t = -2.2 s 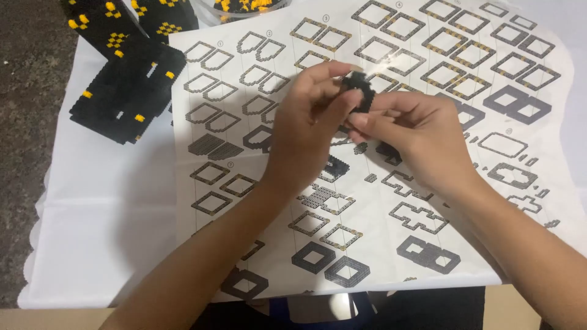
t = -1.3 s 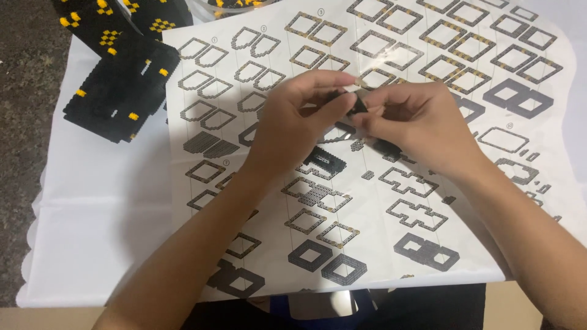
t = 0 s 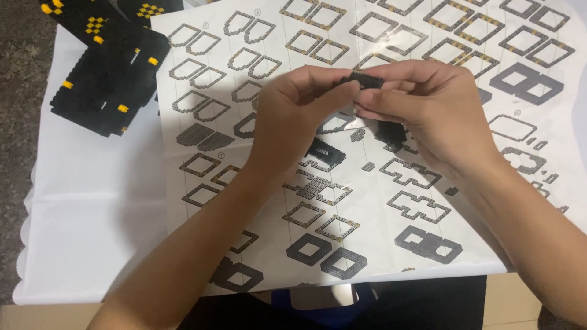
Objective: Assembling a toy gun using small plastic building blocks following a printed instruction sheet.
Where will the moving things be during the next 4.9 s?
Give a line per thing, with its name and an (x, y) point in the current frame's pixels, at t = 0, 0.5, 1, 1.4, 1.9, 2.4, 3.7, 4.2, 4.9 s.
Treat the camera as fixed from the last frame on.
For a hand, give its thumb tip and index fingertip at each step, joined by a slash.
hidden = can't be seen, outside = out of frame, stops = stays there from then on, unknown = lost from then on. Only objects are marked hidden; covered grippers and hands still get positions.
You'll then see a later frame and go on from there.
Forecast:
black block frame with a central hole: (364, 82) (365, 81) (363, 85) (368, 84) (370, 84) (370, 85) (366, 71) (369, 70) (372, 68)
left hand: (353, 88)/(355, 78) (346, 81)/(353, 73) (345, 79)/(350, 69) (350, 79)/(352, 70) (351, 80)/(354, 75) (353, 83)/(356, 76) (344, 78)/(353, 57) (344, 77)/(354, 62) (348, 73)/(363, 59)
right hand: (363, 98)/(362, 75) (365, 89)/(358, 72) (359, 101)/(356, 75) (359, 99)/(347, 70) (362, 97)/(351, 68) (359, 98)/(349, 71) (369, 90)/(372, 71) (372, 90)/(381, 71) (371, 87)/(371, 64)

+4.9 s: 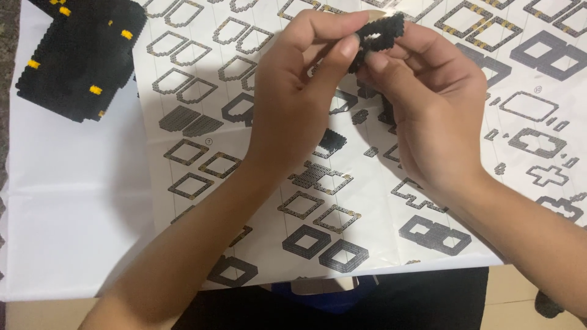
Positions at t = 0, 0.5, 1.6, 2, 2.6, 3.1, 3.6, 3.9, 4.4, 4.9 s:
black block frame with a central hole: (377, 36) (369, 29) (371, 32) (373, 33) (355, 27) (348, 40) (349, 48) (347, 48) (345, 47) (339, 48)
left hand: (348, 42)/(367, 23) (354, 36)/(342, 5) (355, 49)/(355, 13) (357, 47)/(360, 10) (342, 37)/outside (353, 43)/(358, 26) (345, 35)/(358, 23) (343, 34)/(353, 18) (351, 46)/(348, 15) (343, 51)/(345, 20)
right hand: (376, 59)/(376, 31) (388, 31)/(386, 9) (391, 37)/(371, 33) (391, 34)/(369, 34) (371, 53)/(360, 17) (361, 63)/(354, 46) (364, 61)/(358, 51) (364, 62)/(356, 48) (360, 62)/(356, 46) (355, 62)/(351, 33)

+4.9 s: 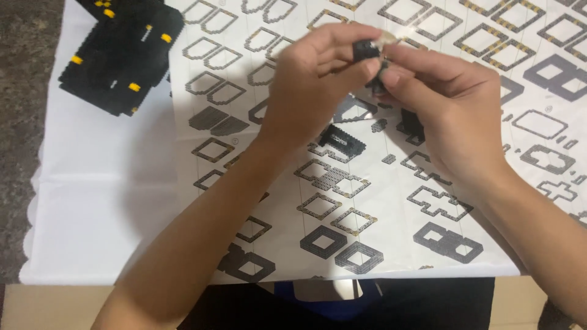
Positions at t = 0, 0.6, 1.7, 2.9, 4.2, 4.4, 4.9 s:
black block frame with a central hole: (371, 62) (368, 75) (353, 110) (359, 30) (310, 201) (291, 197) (300, 182)
small white plastic mallet: hidden hidden hidden outside (241, 232) (252, 226) (268, 188)
left hand: (376, 65)/(379, 37) (376, 72)/(368, 49) outside outside (230, 281)/(231, 242) (241, 275)/(238, 238) (238, 229)/(248, 190)
right hand: (386, 76)/(383, 49) (389, 80)/(382, 58) (380, 106)/(361, 92) outside (311, 220)/(286, 196) (312, 231)/(288, 199) (306, 207)/(296, 141)

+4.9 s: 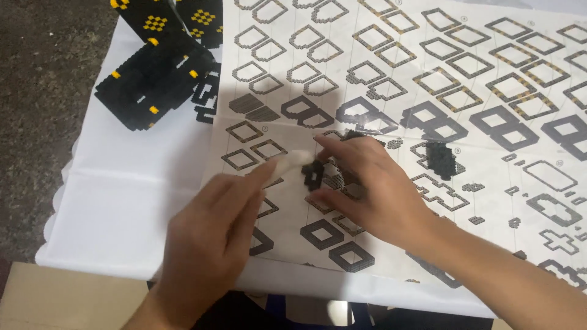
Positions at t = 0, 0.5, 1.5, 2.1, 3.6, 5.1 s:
black block frame with a central hole: (314, 174) (314, 176) (313, 176) (314, 174) (339, 176) (409, 108)
black studded block plate: (441, 159) (441, 159) (441, 159) (441, 159) hidden (461, 153)
small white plastic mallet: (287, 167) (293, 161) (295, 163) (286, 171) hidden (250, 156)
left hand: (254, 195)/(271, 164) (250, 209)/(264, 171) (256, 206)/(268, 169) (250, 212)/(265, 175) (271, 169)/(284, 136) (396, 108)/(392, 97)
right hand: (314, 197)/(318, 138) (315, 199)/(315, 138) (318, 198)/(315, 140) (316, 200)/(314, 140) (360, 186)/(358, 101) (453, 175)/(460, 151)

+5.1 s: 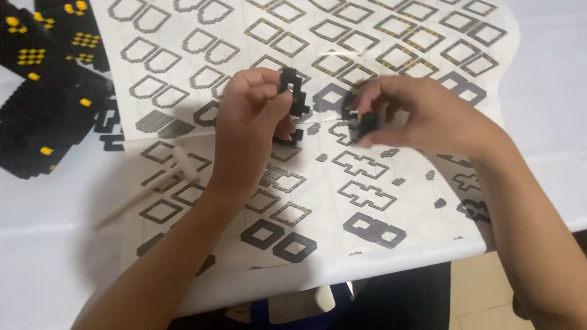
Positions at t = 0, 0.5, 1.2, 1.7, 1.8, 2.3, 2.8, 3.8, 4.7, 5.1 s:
black block frame with a central hole: (293, 92) (311, 97) (311, 92) (344, 168) (344, 168) (335, 129) (325, 118) (342, 129) (336, 125) (339, 125)
black studded block plate: (364, 124) (364, 101) (327, 124) (336, 92) (337, 89) (360, 73) (380, 57) (401, 53) (392, 62) (395, 64)
left hand: (287, 95)/(284, 85) (302, 102)/(304, 115) (300, 106)/(309, 85) (325, 158)/(350, 146) (347, 190)/(363, 156) (322, 133)/(343, 113) (327, 122)/(337, 111) (333, 140)/(330, 119) (328, 135)/(322, 117) (332, 135)/(326, 115)
right hand: (361, 146)/(361, 121) (374, 115)/(357, 79) (326, 136)/(314, 119) (356, 96)/(333, 90) (356, 95)/(343, 86) (371, 89)/(358, 65) (391, 73)/(381, 49) (402, 69)/(388, 46) (395, 79)/(384, 54) (391, 83)/(378, 61)

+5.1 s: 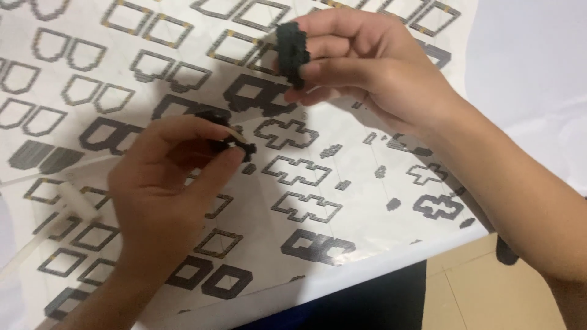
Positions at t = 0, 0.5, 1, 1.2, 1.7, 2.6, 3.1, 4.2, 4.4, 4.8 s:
black block frame with a central hole: (234, 147) (232, 148) (234, 149) (234, 149) (231, 148) (235, 148) (235, 148) (235, 151) (233, 151) (211, 150)
black studded block plate: (293, 53) (290, 55) (288, 67) (289, 67) (286, 68) (292, 79) (287, 72) (286, 63) (288, 66) (283, 68)
right hand: (304, 74)/(282, 45) (306, 66)/(284, 52) (303, 86)/(284, 60) (301, 89)/(280, 64) (297, 92)/(277, 64) (303, 55)/(286, 73) (299, 51)/(305, 93) (297, 71)/(282, 58) (300, 74)/(284, 56) (307, 81)/(285, 50)

